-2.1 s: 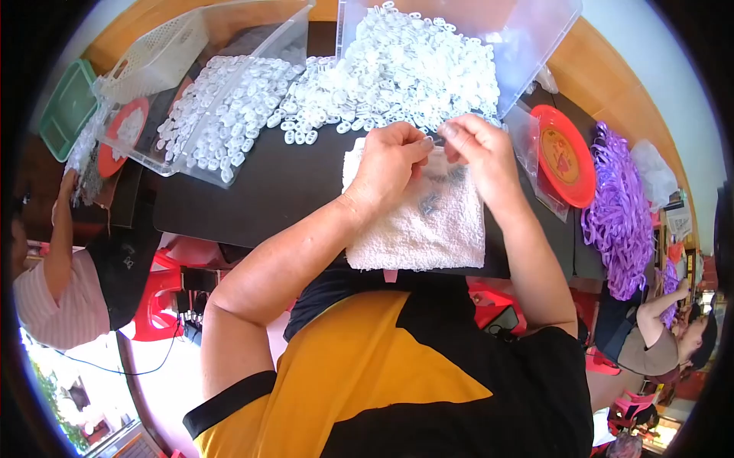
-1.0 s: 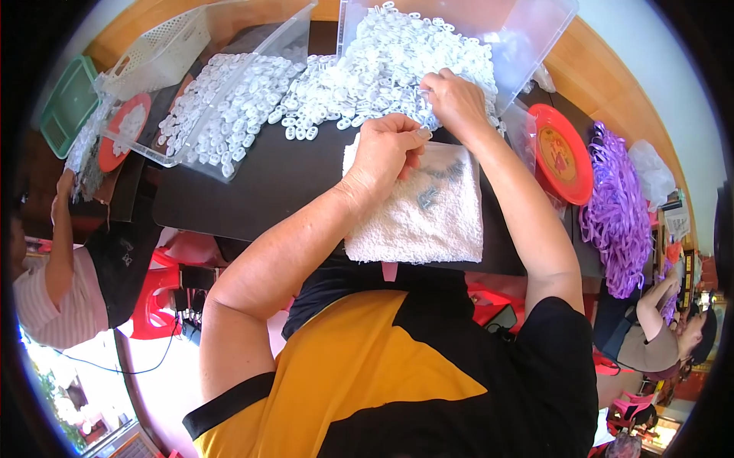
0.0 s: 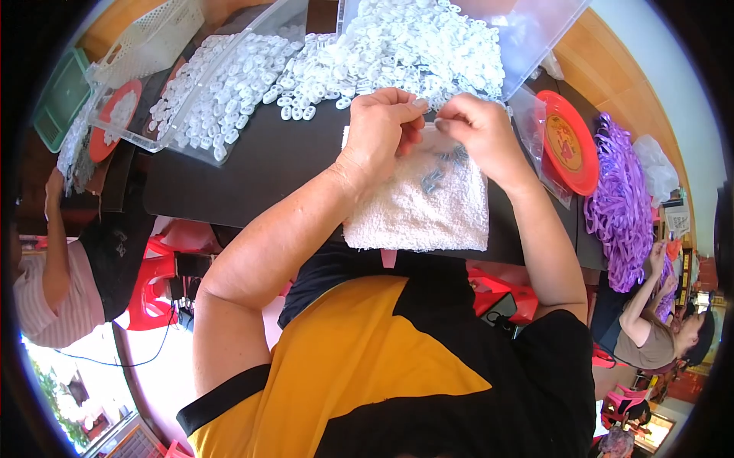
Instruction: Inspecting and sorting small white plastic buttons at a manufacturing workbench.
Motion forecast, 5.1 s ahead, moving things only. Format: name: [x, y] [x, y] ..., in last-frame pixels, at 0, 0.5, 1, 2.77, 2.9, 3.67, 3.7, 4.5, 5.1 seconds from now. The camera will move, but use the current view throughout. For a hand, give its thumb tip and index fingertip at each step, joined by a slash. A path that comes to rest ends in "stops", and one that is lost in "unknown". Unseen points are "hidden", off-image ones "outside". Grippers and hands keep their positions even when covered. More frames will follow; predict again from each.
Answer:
small white plastic button piece: hidden hidden hidden [453, 137] [453, 135] [454, 141] [454, 141] [446, 129] [435, 112]
small white plastic button piece: hidden [458, 114] [456, 116] [457, 127] [457, 126] [454, 133] [454, 133] [447, 128] [435, 111]
left hand: [424, 103]/[421, 110] [439, 115]/[437, 123] [440, 115]/[435, 121] [463, 149]/[463, 119] [460, 149]/[459, 120] [466, 151]/[459, 127] [467, 151]/[459, 128] [459, 142]/[452, 124] [439, 126]/[432, 100]
right hand: [444, 124]/[446, 122] [466, 111]/[460, 111] [464, 111]/[457, 110] [467, 123]/[460, 136] [467, 122]/[460, 136] [465, 125]/[460, 145] [465, 126]/[460, 147] [462, 124]/[455, 146] [464, 128]/[458, 134]

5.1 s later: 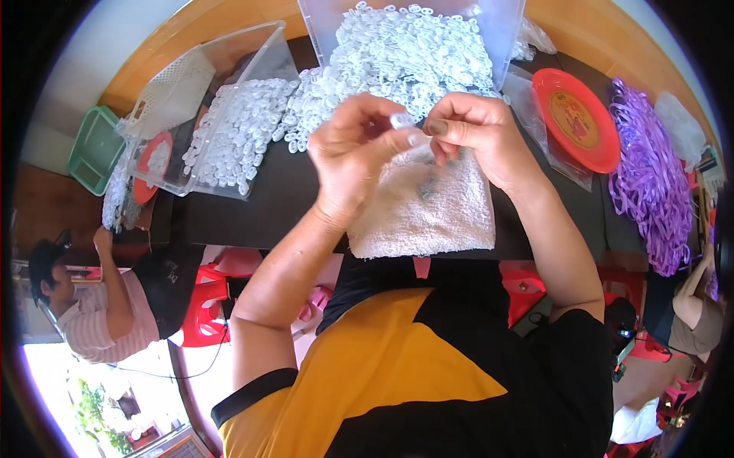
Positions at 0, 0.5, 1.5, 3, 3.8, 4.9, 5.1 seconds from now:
left hand: [409, 132]/[396, 109] [250, 69]/[240, 58] [411, 155]/[411, 159] [410, 151]/[412, 157] [411, 150]/[412, 147] [400, 141]/[406, 150] [396, 144]/[399, 149]
right hand: [434, 128]/[431, 135] outside [477, 134]/[479, 135] [431, 144]/[427, 141] [430, 144]/[425, 140] [433, 140]/[428, 132] [433, 138]/[435, 128]

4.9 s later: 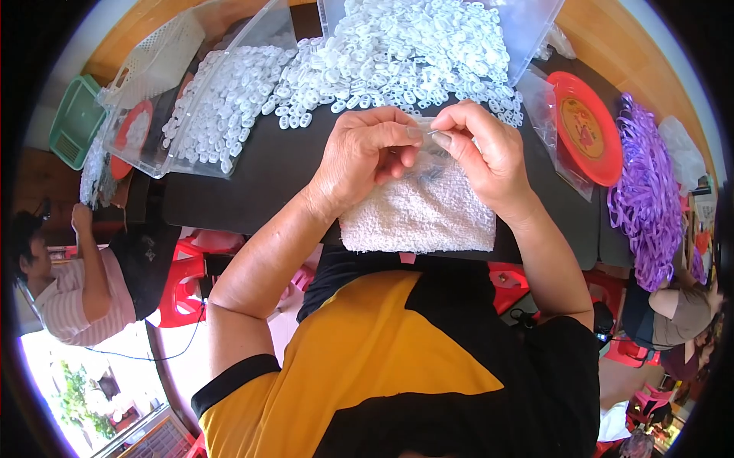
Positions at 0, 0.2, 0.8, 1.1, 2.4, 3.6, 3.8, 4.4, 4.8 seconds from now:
left hand: [411, 129]/[416, 139] [406, 130]/[407, 136] [412, 129]/[418, 138] [414, 135]/[419, 141] [422, 91]/[418, 83] [426, 80]/[422, 75] [431, 90]/[431, 93] [435, 122]/[433, 89] [434, 109]/[426, 97]
right hand: [447, 133]/[444, 124] [447, 130]/[451, 120] [440, 141]/[439, 133] [439, 141]/[438, 134] [466, 102]/[466, 99] [471, 97]/[470, 93] [471, 99]/[471, 95] [448, 104]/[444, 98] [446, 95]/[440, 88]

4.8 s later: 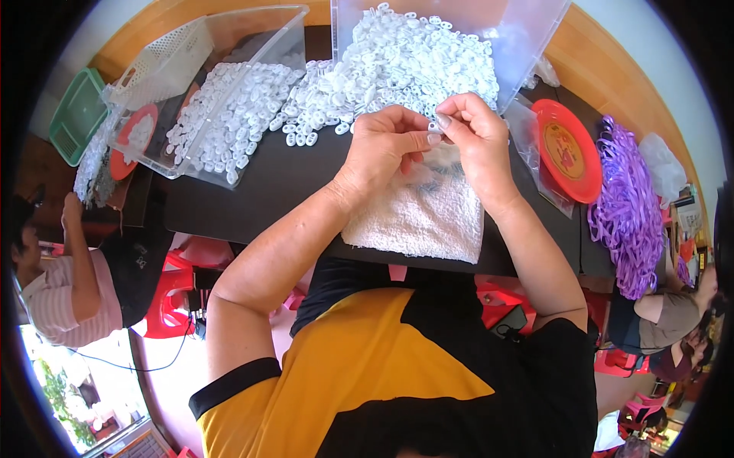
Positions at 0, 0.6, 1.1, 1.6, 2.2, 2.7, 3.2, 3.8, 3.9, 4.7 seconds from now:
left hand: [432, 135]/[426, 124] [427, 126]/[428, 130] [422, 122]/[422, 128] [426, 126]/[423, 131] [424, 131]/[423, 136] [397, 107]/[400, 114] [402, 108]/[403, 114] [400, 107]/[401, 113] [400, 107]/[401, 113] [407, 110]/[405, 116]
right hand: [443, 122]/[439, 116] [439, 125]/[443, 119] [442, 126]/[444, 122] [447, 131]/[448, 123] [441, 136]/[436, 129] [450, 115]/[447, 107] [438, 121]/[437, 116] [427, 119]/[418, 114] [427, 118]/[418, 114] [430, 141]/[436, 140]

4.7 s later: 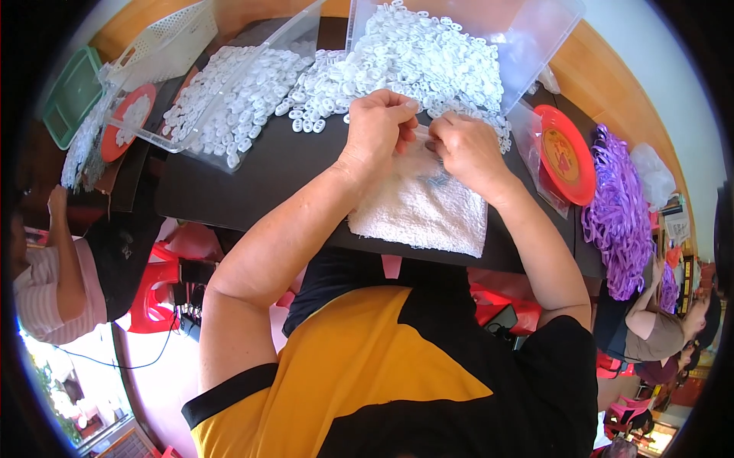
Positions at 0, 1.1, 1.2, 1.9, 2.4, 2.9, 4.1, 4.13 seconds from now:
small white plastic button piece: hidden [443, 114] [441, 115] [442, 116] [447, 120] [451, 127] [444, 139] [444, 139]
left hand: [415, 105]/[413, 110] [424, 112]/[423, 118] [424, 112]/[424, 118] [425, 113]/[424, 119] [446, 132]/[442, 115] [457, 151]/[454, 121] [455, 157]/[446, 139] [455, 157]/[446, 139]
right hand: [435, 137]/[440, 136] [446, 111]/[441, 116] [445, 112]/[440, 117] [445, 113]/[443, 116] [458, 116]/[452, 126] [458, 122]/[456, 137] [453, 134]/[449, 152] [453, 133]/[449, 152]

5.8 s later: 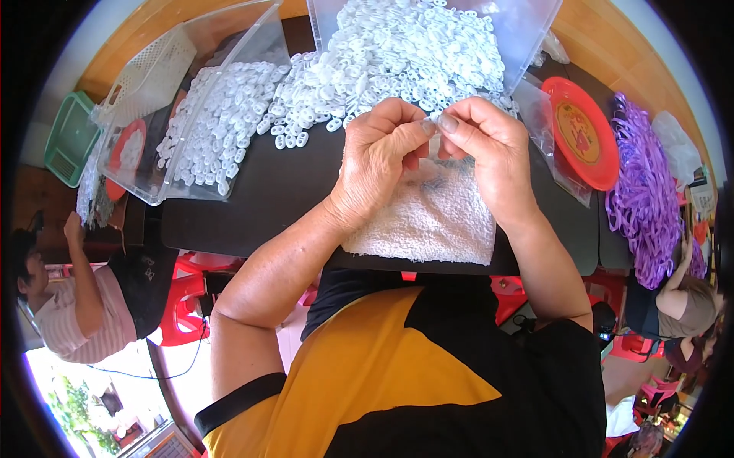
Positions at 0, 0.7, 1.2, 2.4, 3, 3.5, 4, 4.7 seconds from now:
small white plastic button piece: [436, 117] [434, 147] [433, 167] [429, 170] [445, 119] stops
left hand: [431, 124]/[428, 131] [421, 112]/[420, 121] [424, 117]/[423, 126] [405, 102]/[412, 112] [426, 117]/[428, 124] [429, 122]/[427, 128] [428, 122]/[426, 128] [439, 126]/[436, 132]
right hand: [444, 121]/[441, 127] [451, 116]/[453, 121] [447, 117]/[444, 115] [440, 166]/[447, 164] [454, 113]/[453, 116] [456, 111]/[455, 113] [455, 112]/[453, 113] [452, 112]/[449, 114]

